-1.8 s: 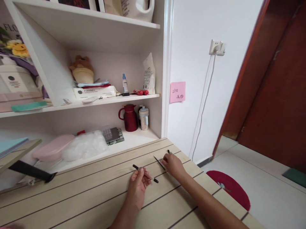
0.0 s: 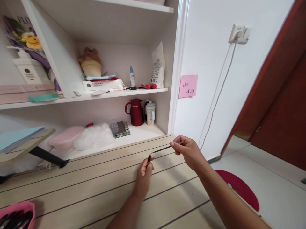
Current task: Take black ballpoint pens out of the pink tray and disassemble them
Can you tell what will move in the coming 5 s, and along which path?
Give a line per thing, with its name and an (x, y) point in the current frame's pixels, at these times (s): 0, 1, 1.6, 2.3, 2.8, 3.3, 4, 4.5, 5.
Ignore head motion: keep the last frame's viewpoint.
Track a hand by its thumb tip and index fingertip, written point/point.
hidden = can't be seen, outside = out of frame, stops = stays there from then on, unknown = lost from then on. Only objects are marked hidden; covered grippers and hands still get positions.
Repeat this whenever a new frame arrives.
black ballpoint pen (barrel): (149, 162) (151, 165) (151, 165) (152, 166) (148, 165) (151, 167) stops
thin black ink refill: (166, 148) (166, 151) (168, 151) (170, 151) (161, 146) (159, 148) (167, 144) (163, 149) (168, 146)
left hand: (152, 164)/(153, 158) (155, 167)/(157, 159) (155, 167)/(156, 159) (156, 167)/(157, 160) (153, 165)/(153, 158) (155, 168)/(156, 160) (156, 170)/(158, 163) stops
right hand: (171, 144)/(174, 145) (171, 143)/(173, 147) (173, 142)/(175, 147) (173, 143)/(175, 148) (170, 146)/(172, 147) (163, 158)/(164, 160) (162, 153)/(162, 151) (162, 159)/(161, 160) (163, 156)/(162, 155)

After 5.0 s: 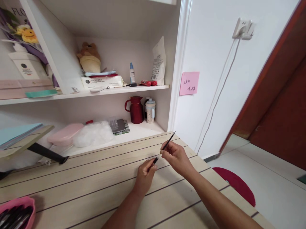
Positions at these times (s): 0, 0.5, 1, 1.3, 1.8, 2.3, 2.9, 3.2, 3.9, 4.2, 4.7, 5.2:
thin black ink refill: (167, 143) (157, 152) hidden hidden hidden hidden hidden hidden hidden hidden hidden hidden
left hand: (156, 167)/(158, 160) (155, 165)/(157, 158) (152, 162)/(154, 155) (152, 162)/(155, 156) (155, 164)/(158, 158) (157, 165)/(160, 160) (158, 166)/(161, 160) (158, 166)/(161, 161) (158, 167)/(162, 168) (158, 167)/(161, 164) stops
right hand: (163, 153)/(161, 152) (160, 154)/(158, 152) (179, 139)/(177, 140) (178, 150)/(178, 154) (177, 156)/(175, 156) (161, 150)/(160, 148) (158, 155)/(156, 148) (157, 157)/(155, 151) (156, 159)/(156, 156) (156, 159)/(156, 156) (156, 158)/(158, 157) (156, 158)/(156, 156)

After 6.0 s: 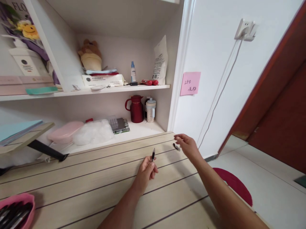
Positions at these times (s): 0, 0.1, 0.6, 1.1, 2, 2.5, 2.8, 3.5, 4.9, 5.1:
black ballpoint pen (barrel): (152, 162) (151, 163) (154, 162) (156, 162) (155, 164) (148, 161) (136, 169) outside hidden hidden
black and clear pen cap: (176, 147) (176, 147) (170, 147) (167, 142) (157, 155) (148, 152) (128, 184) hidden hidden hidden
left hand: (155, 163)/(156, 161) (153, 161)/(154, 162) (155, 163)/(158, 162) (158, 164)/(160, 163) (156, 166)/(159, 165) (150, 159)/(153, 157) (140, 174)/(136, 169) outside outside/(94, 226) (85, 202)/(97, 189)
right hand: (177, 138)/(173, 138) (181, 140)/(178, 141) (171, 149)/(169, 143) (167, 143)/(168, 140) (156, 156)/(157, 153) (160, 152)/(159, 155) (146, 190)/(152, 200) (141, 212)/(146, 220) (120, 227)/outside (112, 200)/(117, 210)

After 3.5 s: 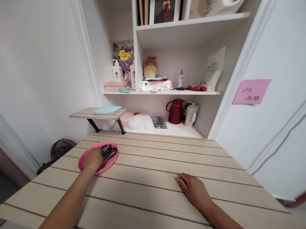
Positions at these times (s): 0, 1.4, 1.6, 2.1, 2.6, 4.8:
left hand: (99, 156)/(102, 154) (146, 171)/(151, 169) (151, 152)/(154, 150) (151, 137)/(150, 129) (143, 137)/(143, 124) unknown
right hand: (179, 179)/(183, 187) (167, 177)/(169, 183) (164, 158)/(166, 166) (175, 139)/(174, 131) (187, 138)/(191, 126) (163, 183)/(165, 186)

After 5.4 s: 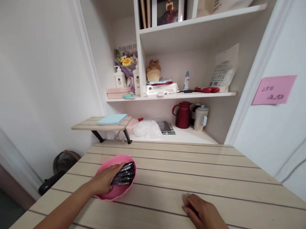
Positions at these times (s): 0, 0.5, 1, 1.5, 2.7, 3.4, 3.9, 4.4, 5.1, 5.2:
bunch of black pens: (123, 174) (123, 174) (126, 177) (126, 183) stops
black ballpoint pen (barrel): hidden hidden hidden (122, 164) (187, 200) (185, 188) (185, 189) (182, 179) (186, 180) (185, 179)
black and clear pen cap: hidden hidden hidden (131, 159) (205, 171) (196, 171) (197, 171) (197, 170) (202, 169) (204, 169)
left hand: (108, 187)/(122, 164) (106, 189)/(122, 165) (120, 189)/(128, 172) (125, 166)/(123, 170) (193, 192)/(193, 192) (191, 185)/(187, 187) (190, 185)/(190, 187) (186, 185)/(182, 184) (186, 182)/(185, 186) (185, 182)/(185, 186)
right hand: (186, 207)/(189, 213) (189, 209)/(189, 212) (188, 208)/(190, 213) (190, 210)/(192, 216) (199, 160)/(201, 166) (188, 168)/(191, 175) (188, 168)/(187, 173) (189, 169)/(190, 172) (193, 165)/(192, 166) (195, 164)/(194, 166)

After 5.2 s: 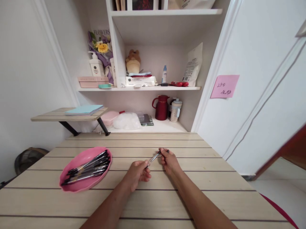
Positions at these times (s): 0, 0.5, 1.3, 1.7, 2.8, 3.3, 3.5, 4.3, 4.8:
black ballpoint pen (barrel): (151, 162) (149, 161) (148, 162) (148, 170) (150, 168) (148, 168) (151, 165) (158, 157) (168, 150)
black and clear pen cap: (167, 151) (163, 152) (161, 154) (162, 153) (165, 152) (172, 146) (165, 151) (170, 147) (172, 143)
thin black ink refill: hidden hidden hidden hidden hidden (170, 159) (167, 165) (177, 155) (182, 149)
left hand: (150, 163)/(150, 167) (150, 166)/(151, 169) (150, 165)/(152, 164) (152, 163)/(153, 164) (154, 164)/(156, 163) (153, 162)/(154, 161) (154, 160)/(155, 161) (159, 153)/(158, 152) (168, 146)/(166, 145)
right hand: (160, 148)/(161, 151) (157, 149)/(156, 151) (153, 153)/(153, 153) (154, 152)/(154, 154) (157, 150)/(158, 152) (167, 146)/(170, 149) (161, 154)/(164, 156) (169, 150)/(169, 150) (171, 145)/(172, 144)

